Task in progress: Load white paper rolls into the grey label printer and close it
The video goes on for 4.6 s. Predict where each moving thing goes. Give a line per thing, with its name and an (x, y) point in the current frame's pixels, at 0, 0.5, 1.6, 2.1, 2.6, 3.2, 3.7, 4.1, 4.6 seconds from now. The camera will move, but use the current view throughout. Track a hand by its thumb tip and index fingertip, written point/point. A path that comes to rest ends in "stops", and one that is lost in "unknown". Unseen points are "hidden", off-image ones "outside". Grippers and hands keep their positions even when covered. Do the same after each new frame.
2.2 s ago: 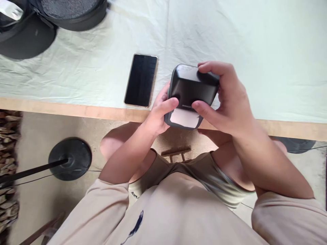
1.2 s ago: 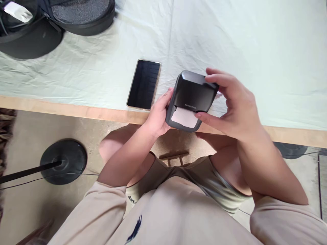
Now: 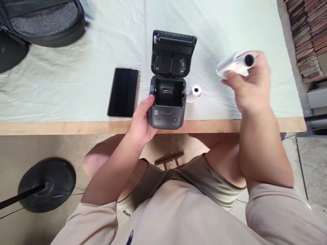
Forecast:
grey label printer: (168, 95) (168, 93) (173, 100) (168, 95) (170, 100) (171, 101) (170, 103) (169, 101) (174, 99)
white paper roll with wide black core: (236, 65) (218, 76) stops
white paper roll with narrow core: (194, 94) (194, 94) (183, 92) (168, 103) (171, 106) hidden hidden hidden (175, 99)
left hand: (149, 90)/(161, 90) (152, 89)/(162, 91) (166, 94)/(166, 95) (161, 93)/(164, 96) (172, 113)/(162, 93) (173, 116)/(162, 88) (151, 88)/(164, 92) (149, 84)/(163, 95) (166, 95)/(169, 95)
right hand: (221, 72)/(233, 64) (192, 100)/(191, 81) (182, 98)/(176, 85) (167, 118)/(169, 117) (190, 87)/(190, 60) (169, 105)/(172, 78) (179, 109)/(174, 79) (176, 105)/(182, 74) (180, 102)/(175, 93)

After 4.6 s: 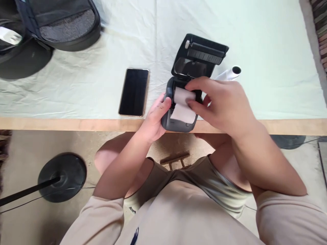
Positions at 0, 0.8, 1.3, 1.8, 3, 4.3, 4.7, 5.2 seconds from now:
grey label printer: (184, 97) (179, 92) (179, 92) (179, 92) (180, 95) (178, 95) (177, 99) (177, 100)
white paper roll with wide black core: (229, 74) (229, 74) (229, 74) (234, 69) (202, 77) (180, 100) hidden hidden
white paper roll with narrow core: (184, 97) (218, 82) (208, 93) stops
left hand: (177, 92)/(178, 93) (165, 83)/(175, 89) (160, 85)/(174, 89) (159, 83)/(173, 87) (173, 87)/(178, 93) (183, 115)/(173, 93) (184, 114)/(171, 89) (176, 100)/(173, 93)
right hand: (189, 100)/(185, 91) (202, 92)/(206, 84) (234, 74)/(243, 62) (218, 77)/(235, 56) (201, 99)/(216, 42) (205, 86)/(206, 55) (194, 103)/(186, 92) (183, 111)/(176, 87)

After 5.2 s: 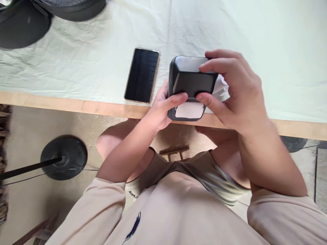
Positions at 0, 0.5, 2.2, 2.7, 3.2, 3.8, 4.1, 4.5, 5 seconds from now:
grey label printer: (191, 88) (192, 91) (193, 84) (192, 82) (192, 84) (194, 83) (192, 83) (194, 82) (192, 84)
white paper roll with narrow core: (221, 87) (221, 87) (221, 87) (222, 83) (231, 76) (221, 72) (200, 79) (204, 82) (194, 86)
left hand: (190, 87)/(185, 81) (166, 71)/(187, 76) (179, 73)/(189, 75) (173, 76)/(184, 78) (176, 76)/(187, 72) (181, 75)/(188, 78) (181, 77)/(190, 76) (186, 75)/(190, 80) (188, 72)/(188, 80)
right hand: (196, 100)/(192, 72) (200, 104)/(197, 70) (242, 77)/(248, 64) (214, 90)/(218, 69) (219, 85)/(238, 53) (213, 85)/(216, 65) (206, 85)/(190, 73) (209, 88)/(194, 75) (204, 90)/(196, 96)

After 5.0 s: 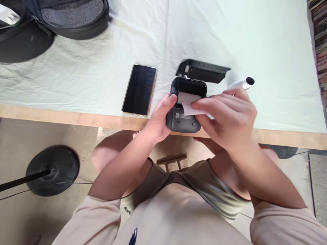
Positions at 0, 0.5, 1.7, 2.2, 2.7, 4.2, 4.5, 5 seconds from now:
grey label printer: (188, 99) (188, 103) (189, 104) (190, 105) (191, 103) (190, 96) stops
white paper roll with wide black core: (242, 86) (242, 86) (242, 86) (242, 86) (242, 86) (242, 86) (241, 86) (253, 78)
white paper roll with narrow core: (190, 102) hidden hidden hidden (190, 102) (215, 92) stops
left hand: (184, 89)/(184, 95) (193, 114)/(180, 96) (173, 92)/(186, 87) (175, 93)/(177, 99) (169, 93)/(180, 95) (177, 92)/(184, 93) stops
right hand: (200, 105)/(192, 111) (224, 93)/(220, 94) (201, 102)/(198, 77) (192, 118)/(202, 78) (229, 73)/(230, 83) (224, 97)/(232, 78) (235, 96)/(244, 72) (246, 84)/(248, 72)

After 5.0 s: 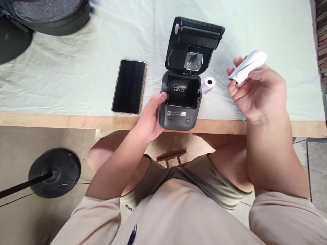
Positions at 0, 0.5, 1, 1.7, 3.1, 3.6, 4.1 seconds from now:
grey label printer: (182, 92) (182, 93) (181, 96) (181, 95) (183, 103) (184, 99) (183, 96)
white paper roll with wide black core: (247, 68) (240, 80) (185, 99) (181, 105) hidden (186, 103) (201, 94)
left hand: (167, 89)/(174, 90) (171, 91)/(176, 91) (172, 93)/(176, 91) (184, 113)/(175, 93) (163, 86)/(177, 89) (177, 94)/(180, 92) (177, 91)/(179, 91)
right hand: (241, 76)/(243, 62) (214, 97)/(234, 53) (192, 101)/(186, 99) (203, 76)/(221, 28) (191, 112)/(200, 85) (194, 104)/(185, 92) (206, 101)/(204, 71)

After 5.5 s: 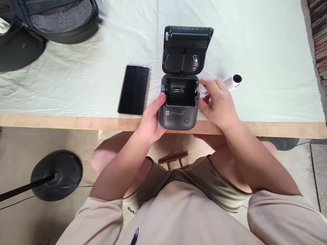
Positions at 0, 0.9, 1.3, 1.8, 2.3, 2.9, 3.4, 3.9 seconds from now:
grey label printer: (180, 94) (181, 93) (183, 96) (184, 97) (181, 93) (183, 103) stops
white paper roll with narrow core: (203, 91) (228, 82) (192, 93) (186, 94) (181, 103) hidden hidden hidden
left hand: (163, 86)/(175, 90) (169, 85)/(176, 92) (179, 94)/(179, 91) (178, 93)/(179, 91) (178, 95)/(176, 93) (186, 111)/(176, 92) (183, 103)/(179, 91) (170, 92)/(166, 102)
right hand: (195, 97)/(193, 83) (212, 91)/(230, 55) (197, 99)/(186, 89) (191, 98)/(181, 89) (183, 114)/(180, 119) (196, 95)/(196, 71) (185, 108)/(185, 81) (187, 119)/(189, 83)

